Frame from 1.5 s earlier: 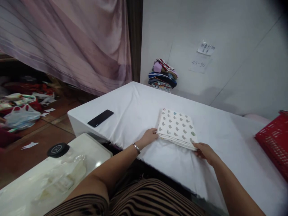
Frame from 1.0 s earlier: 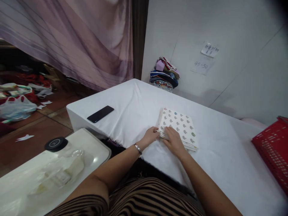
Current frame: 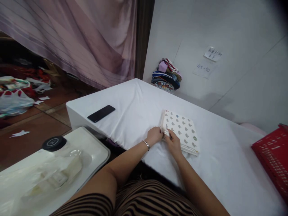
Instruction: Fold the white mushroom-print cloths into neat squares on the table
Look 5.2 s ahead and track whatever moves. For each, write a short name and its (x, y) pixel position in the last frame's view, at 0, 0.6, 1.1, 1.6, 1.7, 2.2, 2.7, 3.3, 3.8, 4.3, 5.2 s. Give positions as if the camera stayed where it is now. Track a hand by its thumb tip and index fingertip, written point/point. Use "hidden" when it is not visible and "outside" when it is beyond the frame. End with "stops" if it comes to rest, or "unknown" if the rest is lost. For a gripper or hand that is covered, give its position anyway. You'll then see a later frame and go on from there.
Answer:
folded white mushroom-print cloth stack: (180, 131) (179, 131) (176, 130) (177, 131) (178, 130) (166, 127) (165, 128) (177, 136) (183, 125) (180, 127) (179, 130)
left hand: (163, 133)/(161, 134) (161, 129)/(161, 132) (161, 132)/(160, 132) (166, 126)/(161, 126) (167, 126)/(163, 127) (158, 118)/(156, 118) (159, 117)/(157, 115) (173, 119)/(173, 115) (181, 109)/(194, 99) (168, 130)/(179, 130) (167, 139)/(170, 135)
right hand: (167, 135)/(165, 130) (164, 141)/(160, 133) (185, 133)/(187, 130) (191, 133)/(191, 133) (190, 134)/(190, 137) (186, 133)/(189, 133) (186, 125)/(186, 125) (195, 133)/(195, 130) (202, 118)/(198, 111) (192, 142)/(191, 136) (192, 152)/(191, 145)

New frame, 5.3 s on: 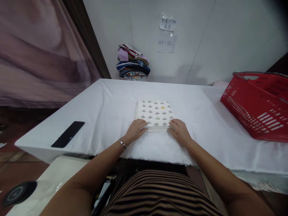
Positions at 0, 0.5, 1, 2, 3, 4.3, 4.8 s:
left hand: (147, 128)/(149, 125) (148, 127)/(149, 126) (146, 128)/(151, 123) (143, 129)/(149, 125) (135, 125)/(135, 125) (140, 110)/(137, 113) (140, 109)/(137, 113)
right hand: (170, 129)/(168, 124) (168, 127)/(165, 124) (166, 127)/(163, 123) (165, 130)/(162, 123) (159, 132)/(156, 126) (163, 122)/(162, 117) (163, 122)/(162, 117)

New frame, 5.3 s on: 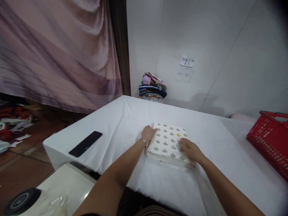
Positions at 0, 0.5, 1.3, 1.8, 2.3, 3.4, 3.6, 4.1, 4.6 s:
left hand: (157, 129)/(152, 130) (162, 133)/(158, 127) (162, 133)/(159, 127) (163, 131)/(160, 127) (152, 155)/(155, 151) (155, 155)/(156, 155) (156, 155)/(158, 153) (157, 154)/(157, 155) (158, 155)/(158, 156)
right hand: (180, 145)/(178, 140) (175, 135)/(177, 130) (173, 145)/(174, 139) (174, 152)/(173, 145) (169, 160)/(165, 156) (166, 156)/(163, 153) stops

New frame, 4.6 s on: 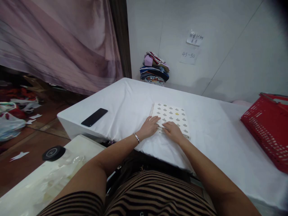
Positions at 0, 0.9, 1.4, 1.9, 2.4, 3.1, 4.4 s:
right hand: (164, 128)/(161, 126) (167, 131)/(163, 127) (181, 136)/(179, 128) (178, 134)/(176, 128) (168, 132)/(166, 126) (168, 130)/(166, 127) (173, 133)/(170, 131)

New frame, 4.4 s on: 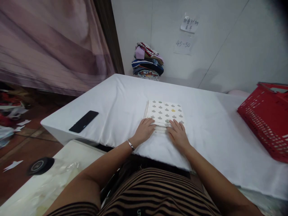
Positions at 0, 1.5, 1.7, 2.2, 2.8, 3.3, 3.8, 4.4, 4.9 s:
left hand: (154, 128)/(156, 127) (155, 126)/(156, 127) (154, 126)/(155, 127) (156, 128)/(156, 128) (155, 130)/(156, 130) (156, 130)/(156, 129) (155, 131)/(156, 131) (155, 130)/(156, 130) (149, 129)/(149, 128)
right hand: (169, 132)/(167, 129) (167, 129)/(165, 129) (167, 128)/(165, 129) (167, 128)/(164, 128) (166, 129)/(164, 129) (165, 129)/(163, 129) (165, 131)/(162, 129) (159, 131)/(157, 129) (159, 131)/(157, 128)

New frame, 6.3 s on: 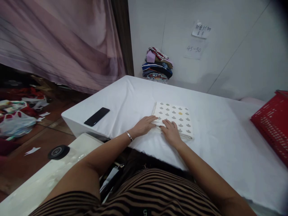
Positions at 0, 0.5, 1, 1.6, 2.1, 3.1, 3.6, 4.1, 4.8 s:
left hand: (154, 127)/(156, 128) (156, 125)/(160, 126) (156, 125)/(160, 122) (157, 127)/(160, 125) (166, 125)/(165, 118) (154, 112)/(153, 113) (155, 113)/(153, 114) (155, 112)/(154, 115) (153, 113)/(154, 114)
right hand: (163, 130)/(160, 128) (163, 130)/(160, 128) (162, 131)/(159, 128) (179, 136)/(176, 129) (178, 137)/(175, 130) (170, 116)/(171, 112) (159, 113)/(158, 110) (159, 114)/(158, 111) (158, 114)/(156, 111)

